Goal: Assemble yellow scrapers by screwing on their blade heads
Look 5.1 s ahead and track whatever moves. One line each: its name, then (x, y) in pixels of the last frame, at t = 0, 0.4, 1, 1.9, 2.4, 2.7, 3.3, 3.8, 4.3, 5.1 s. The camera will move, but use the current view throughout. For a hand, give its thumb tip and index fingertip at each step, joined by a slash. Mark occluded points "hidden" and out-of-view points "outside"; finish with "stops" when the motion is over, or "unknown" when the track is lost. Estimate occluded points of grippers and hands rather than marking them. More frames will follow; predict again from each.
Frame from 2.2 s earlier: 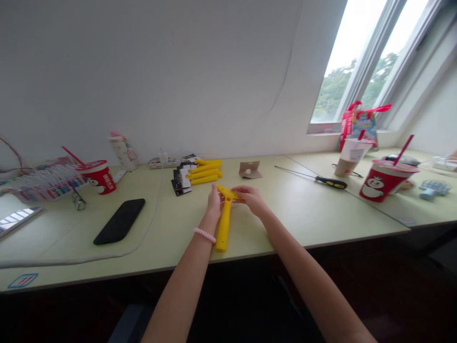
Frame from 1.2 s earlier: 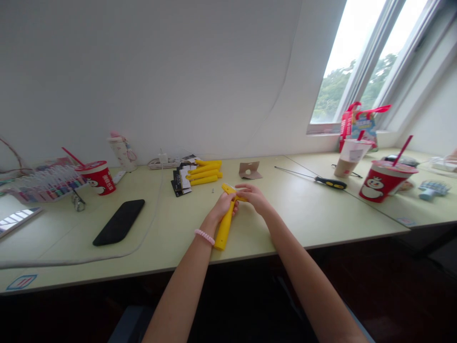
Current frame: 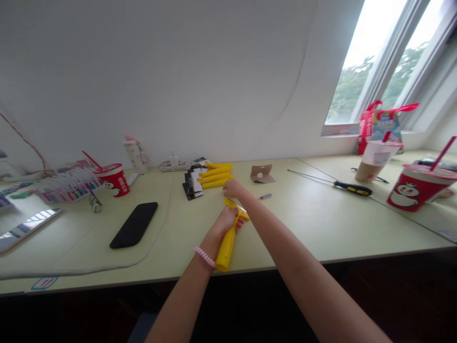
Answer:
yellow scraper: (230, 235) (230, 236) (230, 236) (229, 233) (230, 232) (229, 232) (230, 230) (228, 232) (229, 231) (235, 214)
left hand: (239, 209)/(241, 211) (240, 207)/(242, 212) (241, 208)/(242, 212) (244, 206)/(245, 207) (244, 207)/(245, 207) (244, 207)/(246, 209) (240, 204)/(242, 209) (240, 205)/(243, 209) (241, 203)/(243, 210) (239, 224)/(245, 207)

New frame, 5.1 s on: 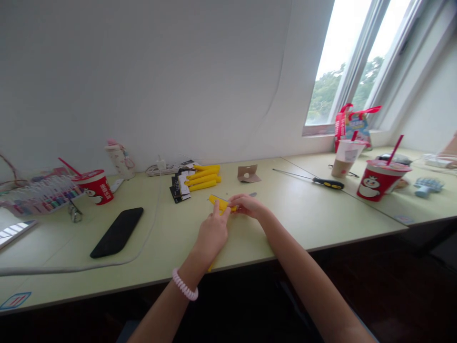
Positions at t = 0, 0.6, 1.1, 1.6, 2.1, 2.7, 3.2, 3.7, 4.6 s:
yellow scraper: (220, 214) (220, 213) (218, 214) (213, 212) (211, 205) stops
left hand: (223, 224)/(230, 207) (216, 223)/(225, 206) (215, 224)/(226, 206) (212, 221)/(222, 204) (218, 193)/(216, 180) (217, 195)/(215, 180) (215, 195)/(213, 181) (219, 199)/(218, 186) (218, 199)/(215, 186)
right hand: (230, 205)/(229, 203) (229, 205)/(228, 203) (227, 204)/(226, 204) (226, 192)/(223, 204) (229, 193)/(230, 193) (229, 191)/(228, 192) (232, 194)/(233, 194) (233, 188)/(235, 188) (241, 186)/(240, 187)

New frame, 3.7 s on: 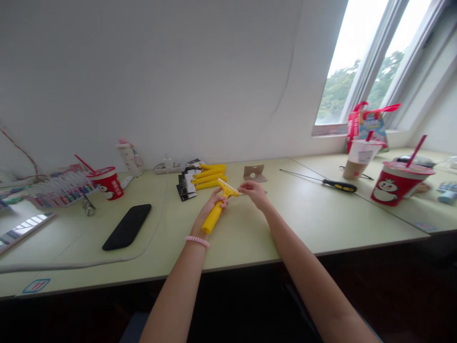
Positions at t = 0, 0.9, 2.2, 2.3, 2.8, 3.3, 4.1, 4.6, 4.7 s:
small screwdriver with clear and red handle: (263, 192) (251, 193) (245, 189) (245, 189) (246, 189) stops
right hand: (239, 188)/(241, 188) (247, 186)/(246, 186) (249, 187)/(248, 186) (249, 187)/(248, 187) (249, 187)/(248, 187) (252, 184)/(253, 191) (256, 183)/(250, 180) stops

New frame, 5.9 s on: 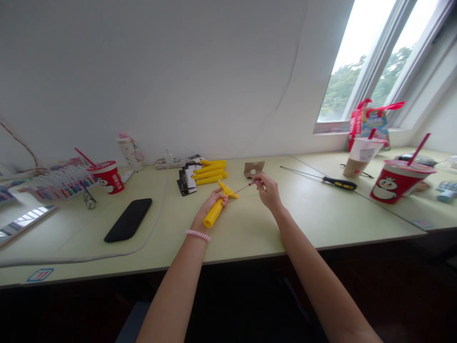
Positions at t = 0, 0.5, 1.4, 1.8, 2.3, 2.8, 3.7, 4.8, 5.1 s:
right hand: (258, 181)/(252, 180) (258, 182)/(253, 180) (255, 179)/(251, 177) (254, 180)/(250, 181) (254, 181)/(249, 176) (254, 180)/(253, 181) (254, 178)/(252, 173) (254, 179)/(259, 192) (253, 180)/(254, 184)

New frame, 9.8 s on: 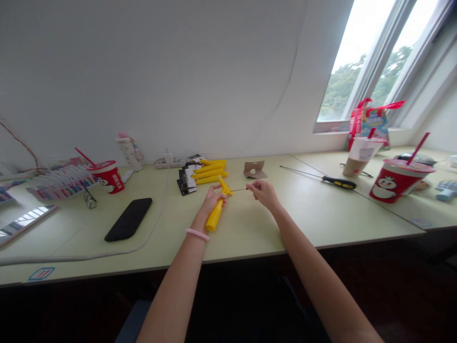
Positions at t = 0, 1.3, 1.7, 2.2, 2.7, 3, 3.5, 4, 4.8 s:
small screwdriver with clear and red handle: (247, 189) (259, 194) (259, 194) (259, 194) (259, 194) (254, 193) (254, 180) (250, 183) (253, 184)
left hand: (228, 196)/(223, 186) (215, 189)/(213, 182) (233, 197)/(236, 186) (234, 199)/(236, 188) (231, 197)/(232, 186) (228, 195)/(226, 187) (230, 196)/(228, 188) (231, 197)/(231, 188) (235, 200)/(233, 189)
right hand: (247, 184)/(250, 191) (233, 187)/(231, 189) (235, 184)/(234, 184) (236, 188)/(235, 188) (245, 182)/(243, 183) (257, 196)/(257, 194) (259, 179)/(260, 178) (255, 181)/(253, 181) (258, 179)/(256, 181)

